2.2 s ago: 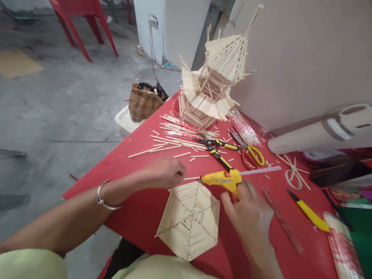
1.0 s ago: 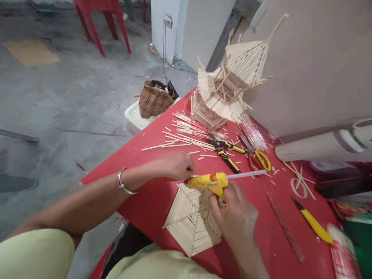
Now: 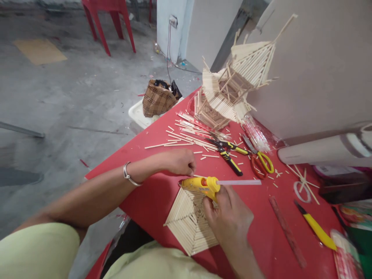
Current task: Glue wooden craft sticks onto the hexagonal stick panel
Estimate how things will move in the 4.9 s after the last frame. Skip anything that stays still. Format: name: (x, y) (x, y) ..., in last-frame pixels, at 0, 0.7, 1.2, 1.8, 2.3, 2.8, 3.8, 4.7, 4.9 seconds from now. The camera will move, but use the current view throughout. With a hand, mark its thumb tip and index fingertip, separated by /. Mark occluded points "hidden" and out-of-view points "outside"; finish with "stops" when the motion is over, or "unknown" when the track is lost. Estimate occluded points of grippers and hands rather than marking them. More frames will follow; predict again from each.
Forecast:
yellow hot glue gun: (203, 186) (207, 187) (230, 188) (252, 191) (254, 193) stops
right hand: (214, 192)/(214, 188) (214, 193)/(217, 188) (232, 200)/(233, 200) (253, 200)/(259, 197) (220, 182)/(212, 172) (215, 182)/(206, 174) (215, 183)/(205, 176) (216, 183)/(209, 171) (217, 183)/(208, 173)

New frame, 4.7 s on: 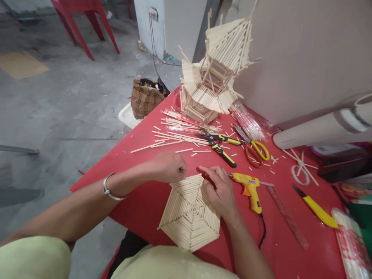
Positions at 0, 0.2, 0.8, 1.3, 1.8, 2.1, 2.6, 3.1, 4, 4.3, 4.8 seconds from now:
left hand: (178, 175)/(178, 180) (178, 175)/(177, 180) (178, 175)/(179, 181) (179, 175)/(178, 181) (178, 175)/(179, 181) (178, 176)/(177, 181) (178, 176)/(178, 181) (178, 176)/(178, 181) (170, 164)/(170, 166) (165, 170)/(166, 171) (161, 171)/(162, 172)
right hand: (208, 180)/(199, 168) (209, 180)/(199, 171) (210, 180)/(200, 174) (209, 180)/(199, 174) (209, 180)/(199, 174) (210, 181)/(199, 174) (209, 180)/(198, 173) (209, 180)/(198, 174) (223, 196)/(215, 186) (233, 205)/(223, 205) (222, 206)/(215, 203)

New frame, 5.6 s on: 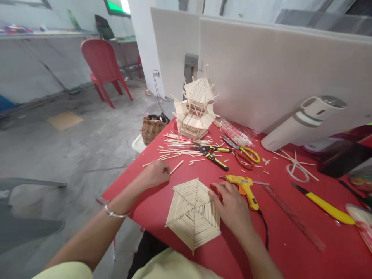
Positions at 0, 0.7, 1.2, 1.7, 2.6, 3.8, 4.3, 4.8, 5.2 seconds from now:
short wooden stick: (176, 167) (176, 188) (176, 188) (177, 187) (176, 188) (181, 159) (181, 160) (177, 161) (177, 161)
long wooden stick: hidden hidden hidden hidden hidden hidden hidden (183, 153) (162, 147)
left hand: (164, 176)/(166, 178) (164, 194)/(163, 200) (163, 192)/(163, 199) (164, 191)/(163, 200) (164, 192)/(162, 202) (175, 155)/(176, 159) (174, 156)/(175, 159) (176, 154)/(176, 153) (163, 144)/(163, 146)
right hand: (212, 191)/(212, 186) (216, 218)/(215, 214) (210, 196)/(208, 195) (195, 183)/(184, 179) (193, 184)/(183, 183) (191, 149)/(192, 150) (188, 151)/(189, 152) (183, 144)/(183, 145) (174, 157)/(181, 166)

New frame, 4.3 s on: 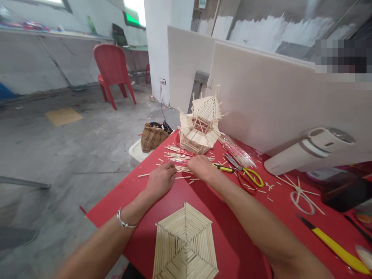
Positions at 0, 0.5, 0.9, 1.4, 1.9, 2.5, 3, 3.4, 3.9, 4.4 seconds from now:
long wooden stick: hidden (185, 170) (165, 164) (167, 204) (175, 209) (179, 209) (179, 210) (179, 210) (176, 211) (176, 212)
left hand: (175, 173)/(176, 176) (177, 171)/(178, 169) (167, 162)/(166, 163) (157, 209)/(161, 207) (161, 215)/(168, 214) (158, 216)/(170, 215) (159, 215)/(171, 215) (161, 213)/(169, 214) (159, 216)/(162, 218) (157, 216)/(161, 219)
right hand: (190, 168)/(191, 168) (186, 160)/(185, 161) (176, 177)/(183, 187) (199, 211)/(196, 203) (207, 223)/(206, 218) (200, 209)/(189, 201) (200, 210)/(188, 205) stops

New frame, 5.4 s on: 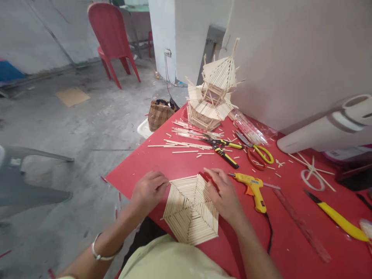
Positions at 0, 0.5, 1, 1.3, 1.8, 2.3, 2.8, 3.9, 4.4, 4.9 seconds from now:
black and yellow snips: (220, 147) (220, 147) (220, 147) (220, 147) (249, 150) (232, 176) (219, 181) (205, 181) (209, 178) (205, 178)
long wooden stick: (182, 178) (183, 179) (182, 178) (181, 176) (185, 148) (197, 146) (197, 139) (198, 138) (215, 154) (215, 154)
left hand: (166, 180)/(168, 185) (166, 180)/(169, 185) (166, 180)/(169, 183) (165, 178)/(167, 183) (168, 160)/(169, 163) (179, 159)/(179, 162) (180, 154)/(180, 155) (179, 156)/(180, 156) (196, 165)/(195, 169) (192, 165)/(193, 170)
right hand: (212, 183)/(203, 171) (231, 179)/(223, 172) (239, 156)/(234, 146) (235, 145)/(228, 144) (248, 157)/(234, 157) (276, 208)/(218, 184) (254, 233)/(199, 190) (205, 207)/(204, 174) (212, 206)/(206, 172) (209, 205)/(202, 179)

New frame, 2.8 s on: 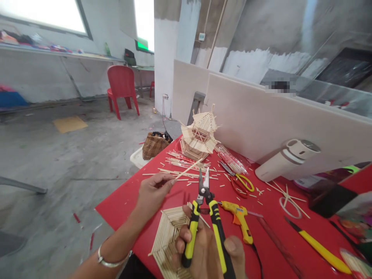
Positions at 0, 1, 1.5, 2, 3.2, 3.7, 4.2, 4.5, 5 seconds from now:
black and yellow snips: (205, 203) (196, 208) (199, 204) (196, 205) (196, 210) (196, 211) (196, 217) (194, 215) (212, 197)
long wooden stick: (188, 169) (189, 168) (202, 181) (202, 181) (201, 186) (200, 184) (197, 182) (194, 183) (189, 181)
left hand: (175, 181)/(175, 182) (175, 183)/(175, 183) (187, 190)/(187, 194) (185, 190)/(185, 195) (182, 195)/(179, 206) (181, 195)/(176, 207) (181, 191)/(178, 203) (184, 191)/(181, 200) (187, 180)/(186, 185)
right hand: (231, 245)/(190, 214) (196, 236)/(195, 201) (202, 234)/(196, 199) (199, 234)/(194, 206) (201, 236)/(196, 218) (200, 236)/(197, 220) (201, 249)/(192, 230) (204, 267)/(188, 241) (217, 217)/(219, 206)

